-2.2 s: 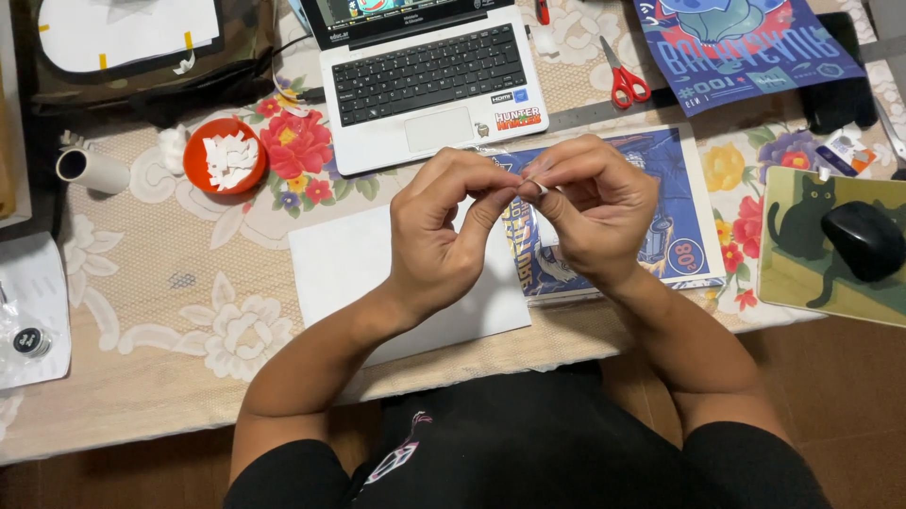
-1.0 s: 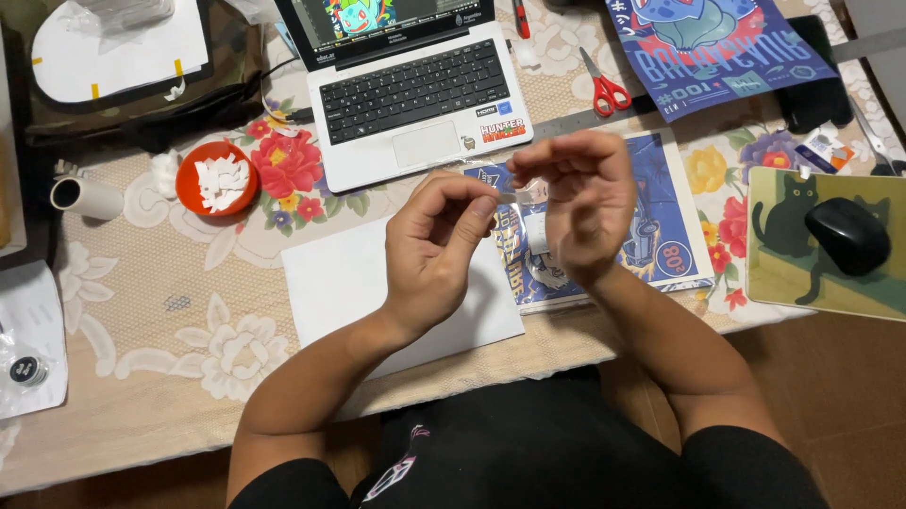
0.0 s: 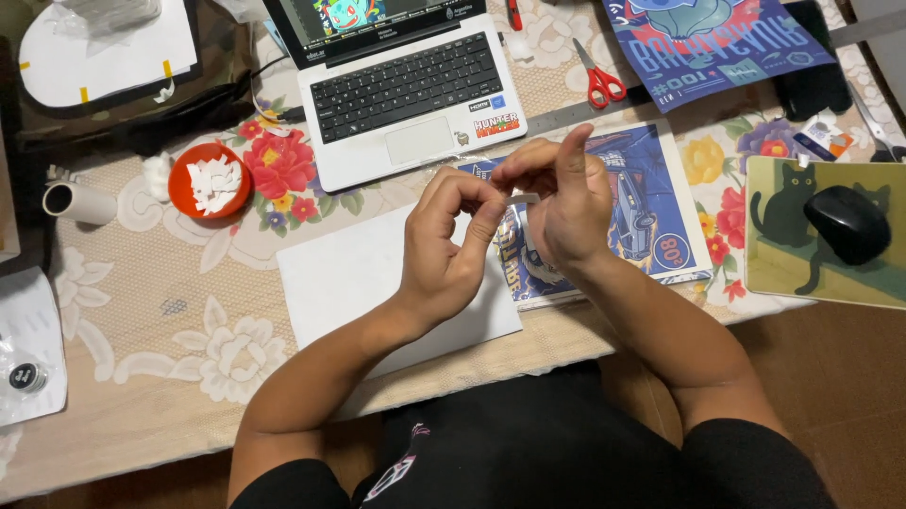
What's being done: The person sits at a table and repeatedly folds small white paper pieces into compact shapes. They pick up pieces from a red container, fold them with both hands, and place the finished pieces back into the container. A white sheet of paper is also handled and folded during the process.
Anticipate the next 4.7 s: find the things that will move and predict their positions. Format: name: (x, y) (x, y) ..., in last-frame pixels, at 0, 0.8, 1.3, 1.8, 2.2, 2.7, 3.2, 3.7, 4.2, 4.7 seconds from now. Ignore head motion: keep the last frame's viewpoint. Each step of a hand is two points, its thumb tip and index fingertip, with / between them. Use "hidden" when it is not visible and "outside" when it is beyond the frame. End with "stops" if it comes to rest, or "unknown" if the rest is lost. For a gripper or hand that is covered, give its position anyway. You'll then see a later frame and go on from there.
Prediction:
small white paper strip: (521, 198) (513, 187) (503, 193) (517, 190) (515, 204) (515, 191) (512, 203) (512, 197) (498, 199) (511, 199)
left hand: (495, 195)/(499, 201) (488, 191)/(488, 202) (499, 198)/(494, 208) (493, 203)/(493, 212) (509, 210)/(506, 221) (496, 205)/(491, 214) (509, 210)/(501, 215) (511, 211)/(500, 200) (493, 200)/(495, 207) (504, 209)/(504, 219)
right hand: (590, 130)/(512, 174) (562, 132)/(511, 166) (518, 164)/(510, 197) (571, 142)/(535, 180) (524, 160)/(518, 203) (547, 185)/(508, 178) (519, 164)/(517, 202) (526, 158)/(530, 191) (490, 203)/(508, 200) (536, 169)/(528, 193)

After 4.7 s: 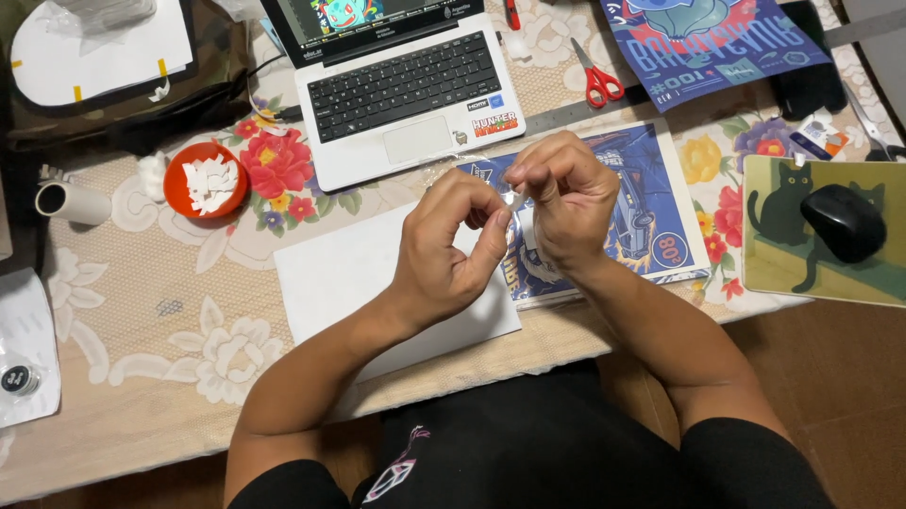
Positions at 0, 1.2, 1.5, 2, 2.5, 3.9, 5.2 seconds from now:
white sheet of paper: (392, 290) (392, 290) (392, 290) (392, 288) (394, 298) (345, 146) (369, 130)
small white paper strip: (511, 199) (450, 226) (226, 174) hidden hidden hidden hidden
left hand: (504, 209)/(504, 219) (437, 233)/(433, 217) (217, 189)/(217, 175) (195, 173)/(200, 173) (180, 222)/(186, 215) (274, 221)/(267, 177) (371, 226)/(388, 196)
right hand: (535, 170)/(527, 194) (467, 208)/(470, 219) (435, 211)/(442, 212) (428, 250)/(416, 201) (421, 252)/(418, 213) (474, 27)/outside (413, 130)/(414, 78)

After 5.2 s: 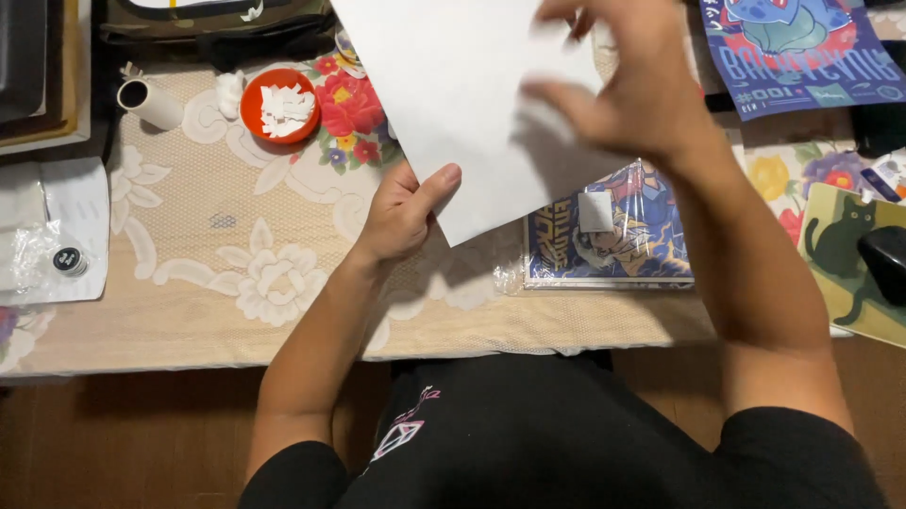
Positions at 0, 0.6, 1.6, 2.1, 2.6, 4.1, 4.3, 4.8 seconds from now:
white sheet of paper: (474, 78) (458, 77) (450, 74) (450, 77) (420, 78) (459, 78) (499, 91) (525, 96)
left hand: (452, 173)/(472, 148) (466, 164)/(462, 197) (452, 141)/(464, 184) (444, 161)/(458, 197) (427, 164)/(445, 190) (466, 166)/(449, 137) (476, 187)/(459, 129) (491, 214)/(483, 143)
right hand: (525, 81)/(546, 26) (499, 223)/(486, 239) (480, 229)/(491, 220) (489, 231)/(506, 231) (499, 226)/(511, 239) (513, 225)/(526, 224) (528, 226)/(548, 227) (540, 265)/(547, 267)

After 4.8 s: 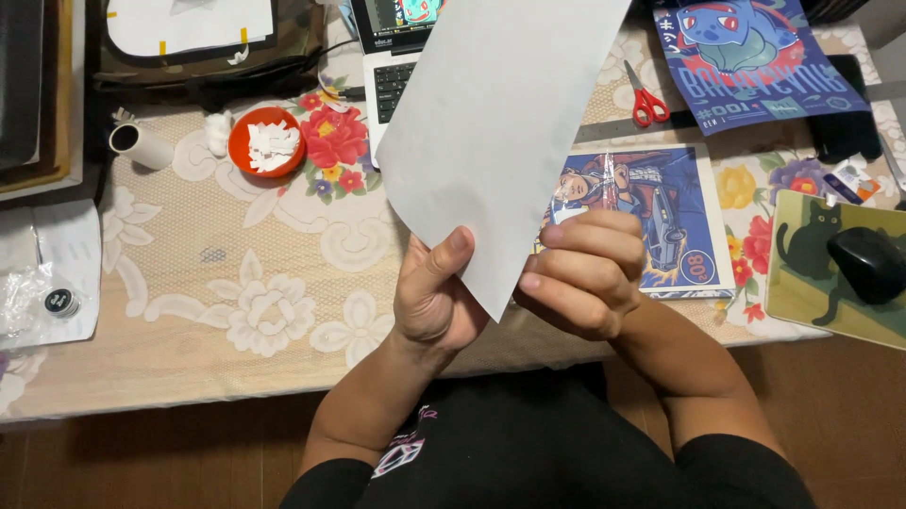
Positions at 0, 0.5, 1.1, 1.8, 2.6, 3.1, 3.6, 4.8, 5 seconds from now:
white sheet of paper: (495, 120) (506, 130) (464, 140) (258, 289) (280, 289) stops
small white paper strip: (574, 57) (574, 57) (574, 57) (574, 57) (574, 57) (574, 57) hidden (591, 33) (610, 80)
small curled white paper piece: hidden hidden hidden (538, 211) (540, 215) (565, 180) (591, 157) (612, 137) (621, 127)
left hand: (469, 232)/(458, 165) (475, 245)/(476, 177) (432, 275)/(429, 197) (307, 329)/(271, 309) (383, 321)/(376, 304) (542, 79)/(532, 73) (561, 63)/(566, 67) (598, 41)/(581, 51) (616, 93)/(602, 94)
right hand: (516, 278)/(523, 280) (528, 301)/(526, 292) (498, 244)/(506, 267) (526, 210)/(547, 205) (544, 218)/(542, 199) (566, 192)/(573, 171) (586, 162)/(594, 148) (609, 141)/(614, 139) (622, 132)/(630, 128)

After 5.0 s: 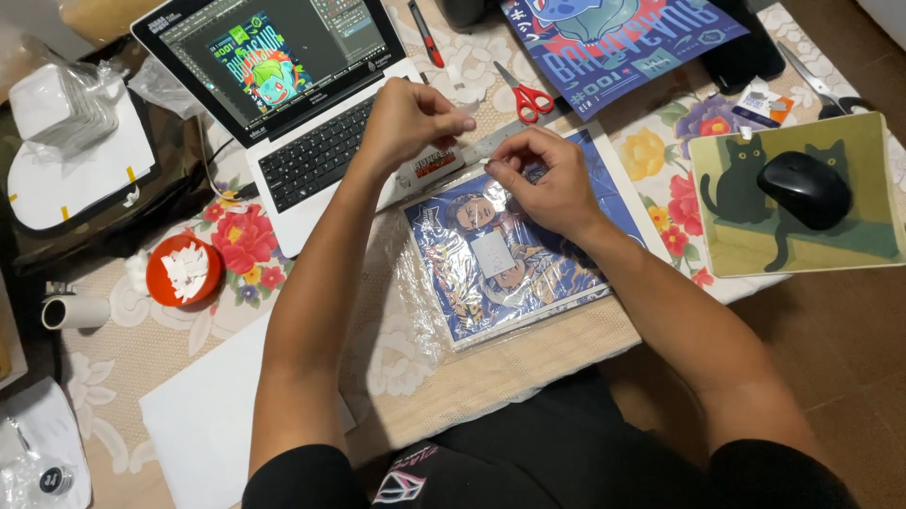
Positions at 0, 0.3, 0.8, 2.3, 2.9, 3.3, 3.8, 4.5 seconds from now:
small white paper strip: (469, 109) (481, 187) (452, 215) (421, 310) (423, 312) (424, 319) (428, 325) (428, 331)
small curled white paper piece: (486, 161) (486, 172) (482, 189) hidden hidden hidden hidden hidden
left hand: (477, 122)/(465, 126) (484, 204)/(474, 199) (445, 222)/(453, 214) (401, 319)/(414, 316) (404, 324)/(416, 324) (406, 329)/(420, 329) (408, 339)/(425, 341) (424, 354)/(428, 347)
right hand: (488, 166)/(495, 159) (476, 192)/(490, 162) (463, 204)/(483, 176) (422, 309)/(440, 311) (422, 313)/(442, 312) (423, 318)/(441, 317) (423, 325)/(444, 324) (424, 330)/(443, 324)

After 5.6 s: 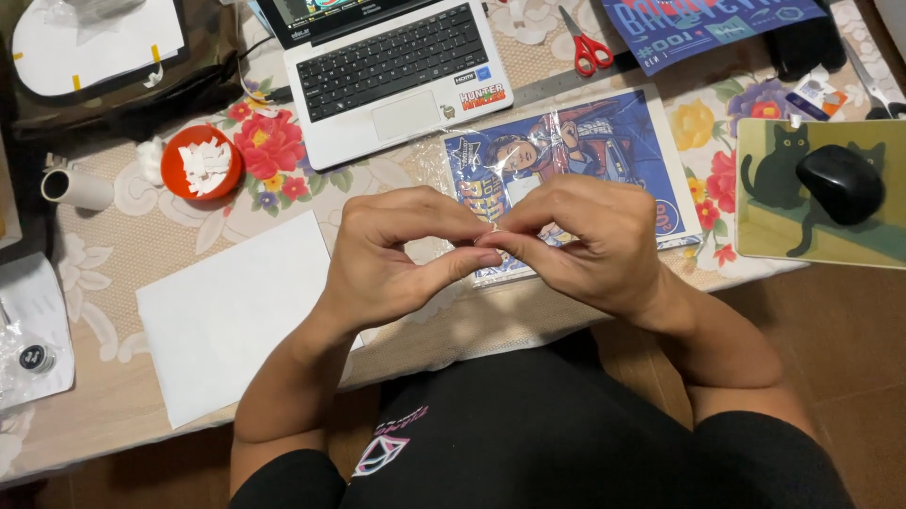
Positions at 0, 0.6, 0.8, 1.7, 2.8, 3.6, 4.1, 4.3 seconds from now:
small white paper strip: (494, 229) (490, 232) (490, 224) (480, 232) (474, 250) (473, 258) (448, 256) (458, 259)
left hand: (500, 256)/(494, 239) (472, 220)/(476, 234) (470, 214)/(474, 231) (462, 238)/(474, 238) (468, 252)/(468, 252) (469, 262)/(469, 262) (449, 260)/(450, 263) (457, 265)/(457, 263)
right hand: (481, 238)/(503, 234) (500, 224)/(504, 245) (508, 207)/(508, 229) (503, 194)/(483, 234) (489, 195)/(471, 244) (498, 195)/(477, 249) (455, 253)/(462, 258) (472, 236)/(464, 246)

